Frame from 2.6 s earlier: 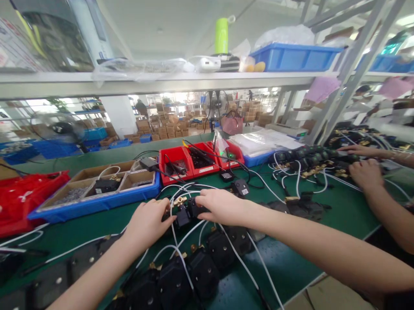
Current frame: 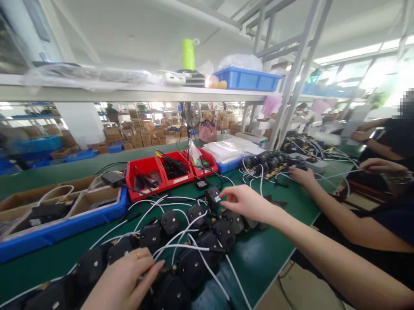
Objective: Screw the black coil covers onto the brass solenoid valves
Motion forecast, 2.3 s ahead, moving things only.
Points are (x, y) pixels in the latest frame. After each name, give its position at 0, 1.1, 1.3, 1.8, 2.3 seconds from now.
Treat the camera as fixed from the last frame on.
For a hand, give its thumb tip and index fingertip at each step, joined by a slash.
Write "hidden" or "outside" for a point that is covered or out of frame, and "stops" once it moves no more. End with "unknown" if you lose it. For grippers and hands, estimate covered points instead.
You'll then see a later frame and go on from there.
black solenoid valve with white label: (214, 197) (214, 195) (211, 193) (216, 177) (208, 190)
left hand: (162, 259)/(157, 281) (193, 213)/(192, 202) (195, 214)/(196, 209) (197, 196)/(200, 197) (205, 192)/(205, 182)
right hand: (221, 204)/(219, 203) (217, 205)/(205, 185) (216, 203)/(208, 189) (216, 188)/(213, 175) (211, 201)/(202, 198)

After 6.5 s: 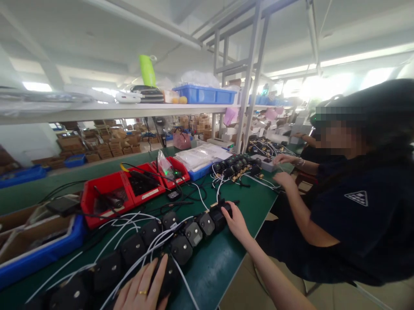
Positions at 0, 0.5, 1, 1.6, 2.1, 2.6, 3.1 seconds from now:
black solenoid valve: (220, 215) (217, 218) (219, 211) (228, 203) (231, 208) hidden hidden
black solenoid valve with white cable: (206, 224) (206, 224) (206, 224) (220, 212) (218, 203) (209, 207) (213, 209)
right hand: (222, 208)/(223, 203) (215, 238)/(215, 204) (225, 221)/(220, 201) (222, 209)/(222, 201) (229, 208)/(229, 202) unknown

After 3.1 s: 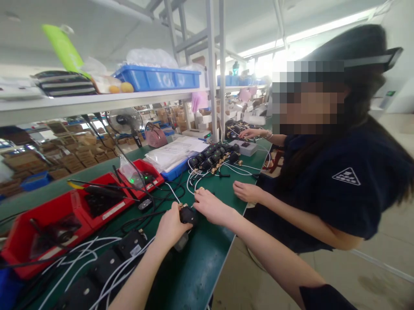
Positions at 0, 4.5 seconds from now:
black solenoid valve with white cable: (188, 215) (184, 233)

